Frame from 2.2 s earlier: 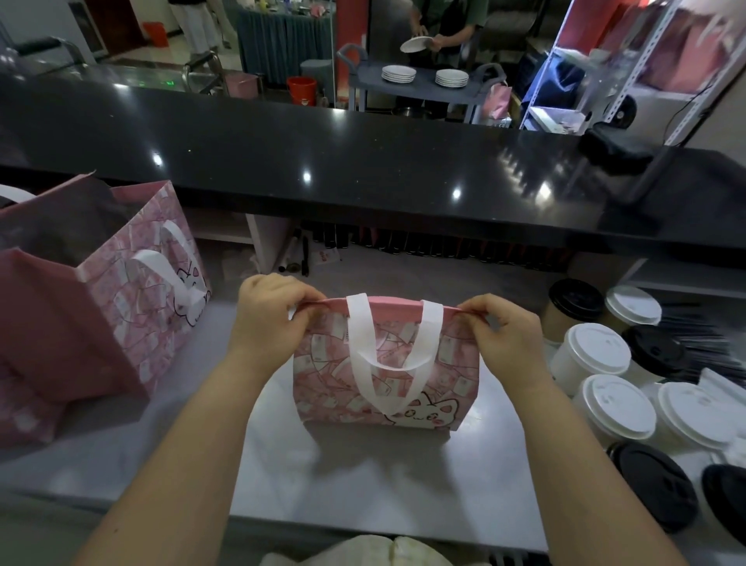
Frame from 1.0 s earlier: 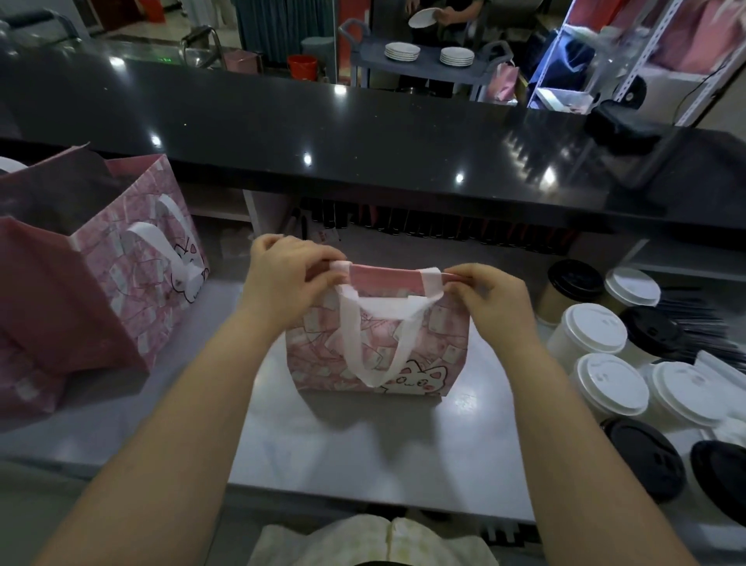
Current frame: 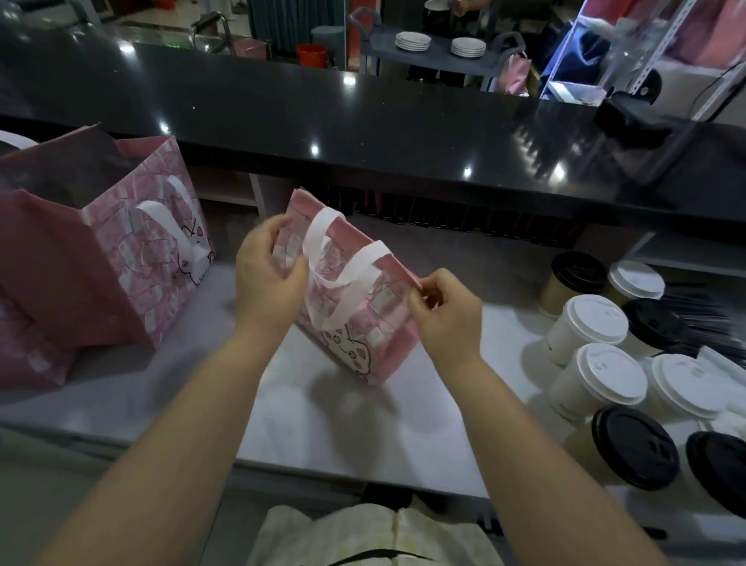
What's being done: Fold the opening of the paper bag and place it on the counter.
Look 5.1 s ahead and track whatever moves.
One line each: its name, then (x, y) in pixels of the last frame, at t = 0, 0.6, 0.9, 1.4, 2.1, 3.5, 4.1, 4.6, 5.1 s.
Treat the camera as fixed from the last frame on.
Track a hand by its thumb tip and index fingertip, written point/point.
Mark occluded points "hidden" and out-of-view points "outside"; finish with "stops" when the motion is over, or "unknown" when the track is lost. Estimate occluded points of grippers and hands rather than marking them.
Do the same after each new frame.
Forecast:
pink cat-print bag with white handles: (350, 289) (321, 274) (318, 273) (318, 271) (322, 273) (369, 294) (382, 289) (383, 288) (367, 279)
left hand: (304, 254)/(291, 220) (338, 344)/(299, 305) (329, 339)/(287, 303) (311, 348)/(293, 333) (292, 367)/(292, 361) (283, 309)/(280, 306) (309, 329)/(307, 319) (309, 343)/(302, 332) (292, 318)/(287, 311)
right hand: (414, 292)/(420, 299) (356, 335)/(373, 297) (341, 340)/(365, 298) (353, 339)/(367, 318) (374, 351)/(378, 346) (427, 333)/(429, 334) (438, 340)/(439, 332) (441, 348)/(444, 340) (438, 313)/(440, 306)

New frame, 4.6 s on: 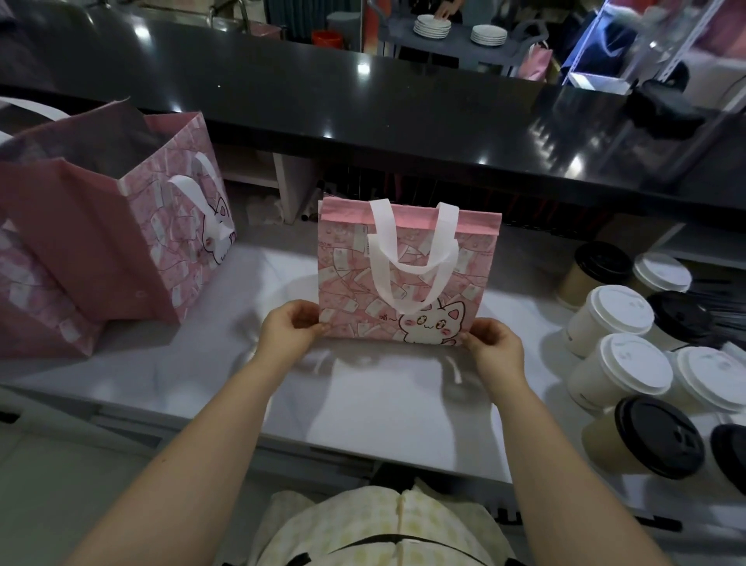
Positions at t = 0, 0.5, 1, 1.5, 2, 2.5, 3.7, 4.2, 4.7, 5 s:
pink cat-print bag with white handles: (404, 273) (389, 262) (224, 317) hidden hidden hidden hidden hidden hidden hidden
left hand: (329, 326)/(322, 314) (314, 299)/(311, 291) (77, 432)/(52, 441) unknown
right hand: (460, 335)/(463, 326) (460, 299)/(463, 291) (352, 293)/(357, 288) unknown

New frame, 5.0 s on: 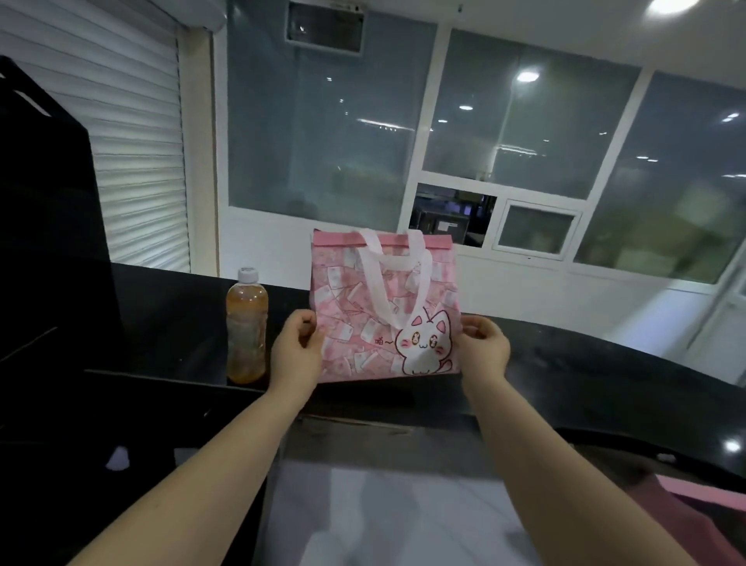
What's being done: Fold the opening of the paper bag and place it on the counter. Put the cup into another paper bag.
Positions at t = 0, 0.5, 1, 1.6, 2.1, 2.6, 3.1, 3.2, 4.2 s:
pink cat-print bag with white handles: (385, 307) (371, 328) (368, 328) (346, 313) (360, 318) (360, 318) hidden hidden hidden
left hand: (322, 328)/(325, 320) (344, 359)/(344, 343) (337, 346)/(310, 330) (315, 342)/(305, 328) (396, 309)/(400, 283) (631, 483)/(643, 450) unknown
right hand: (455, 328)/(457, 323) (394, 353)/(405, 337) (368, 364)/(384, 339) (360, 344)/(368, 335) (432, 320)/(433, 309) (690, 540)/(683, 511) unknown

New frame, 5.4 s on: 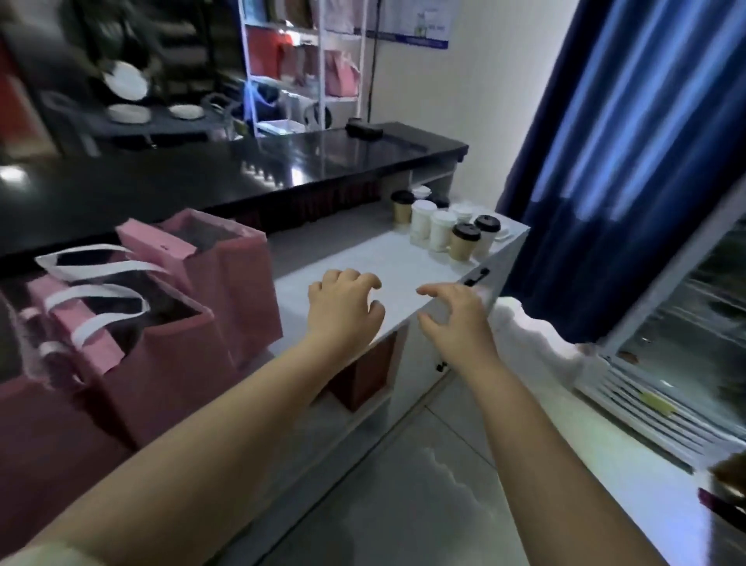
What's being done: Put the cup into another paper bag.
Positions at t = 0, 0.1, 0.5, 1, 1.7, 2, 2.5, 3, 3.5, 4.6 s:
pink cat-print bag with white handles: (216, 280) (216, 280) (216, 280) (227, 267) (281, 279) (274, 283) (325, 251) (369, 234) (361, 232) (361, 232)
left hand: (376, 297)/(376, 280) (343, 285)/(342, 270) (274, 243)/(274, 229) (285, 261)/(269, 240) (294, 281)/(293, 282) (259, 268)/(249, 261) (298, 224)/(302, 227) (350, 206)/(351, 205) (439, 201)/(435, 192) (448, 238)/(440, 230)
right hand: (421, 312)/(415, 291) (387, 295)/(381, 277) (303, 254)/(294, 238) (322, 252)/(313, 241) (313, 215)/(304, 207) (306, 220)/(311, 214) (359, 203)/(364, 208) (407, 191)/(405, 194) (461, 213)/(457, 207) (465, 246)/(460, 226)

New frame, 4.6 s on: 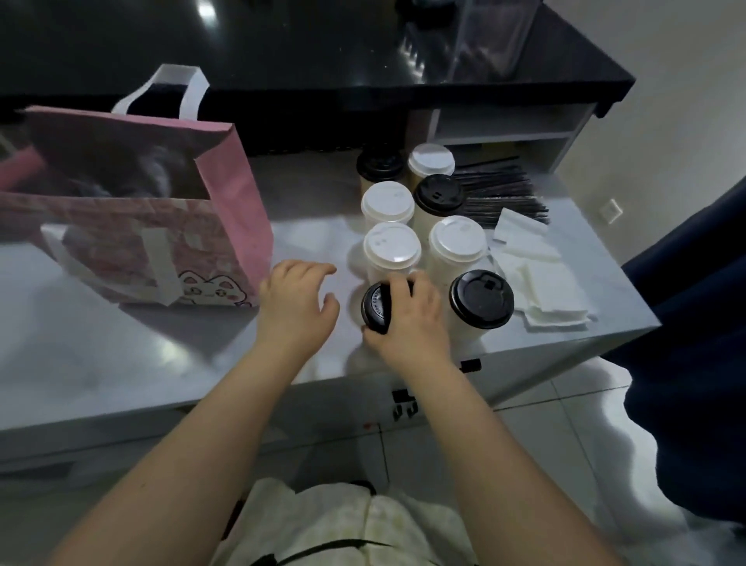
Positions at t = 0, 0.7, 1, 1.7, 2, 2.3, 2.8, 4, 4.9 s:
pink cat-print bag with white handles: (146, 216) (146, 216) (146, 216) (149, 224) (143, 217) (140, 218) (150, 216) (166, 209) (166, 209)
paper cup with black lid: (385, 310) (295, 228) (226, 111) (146, 194) (119, 200) (127, 227) (109, 228) hidden hidden
paper cup with black lid: (476, 307) (476, 307) (476, 307) (476, 307) (476, 307) (476, 307) (476, 307) (473, 306) (377, 165)
left hand: (327, 295)/(329, 270) (117, 255)/(104, 223) (12, 179)/(10, 165) (68, 260)/(40, 126) (61, 260)/(40, 123) (58, 255)/(38, 125) (62, 207)/(48, 134) (425, 264)/(429, 239) (309, 140)/(309, 101)
right hand: (366, 325)/(391, 276) (276, 251)/(282, 194) (202, 120)/(239, 61) (149, 219)/(132, 162) (120, 221)/(113, 169) (111, 246)/(130, 201) (95, 236)/(115, 193) (444, 295)/(473, 254) (344, 188)/(356, 97)

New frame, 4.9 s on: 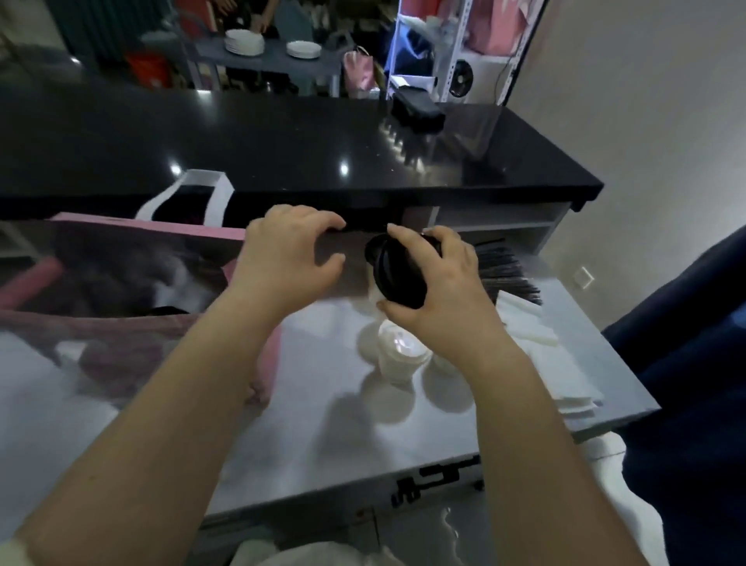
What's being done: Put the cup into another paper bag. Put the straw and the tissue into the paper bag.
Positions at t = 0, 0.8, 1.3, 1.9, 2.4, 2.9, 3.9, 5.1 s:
pink cat-print bag with white handles: (128, 315) (165, 312) (183, 317) (196, 324) (214, 327) (218, 340) (237, 336) (237, 336)
paper cup with black lid: (402, 273) (235, 295) (253, 317) (228, 329) (236, 335) (215, 358) hidden hidden
left hand: (343, 254)/(343, 219) (123, 329)/(142, 216) (109, 365)/(126, 225) (109, 364)/(128, 236) (118, 370)/(131, 237) (123, 386)/(119, 248) (154, 295)/(175, 244) (494, 275)/(494, 263)
right hand: (379, 302)/(392, 222) (180, 313)/(185, 256) (205, 333)/(216, 267) (159, 354)/(187, 295) (178, 338)/(213, 296) (164, 363)/(196, 309) (186, 299)/(179, 274) (523, 295)/(515, 280)

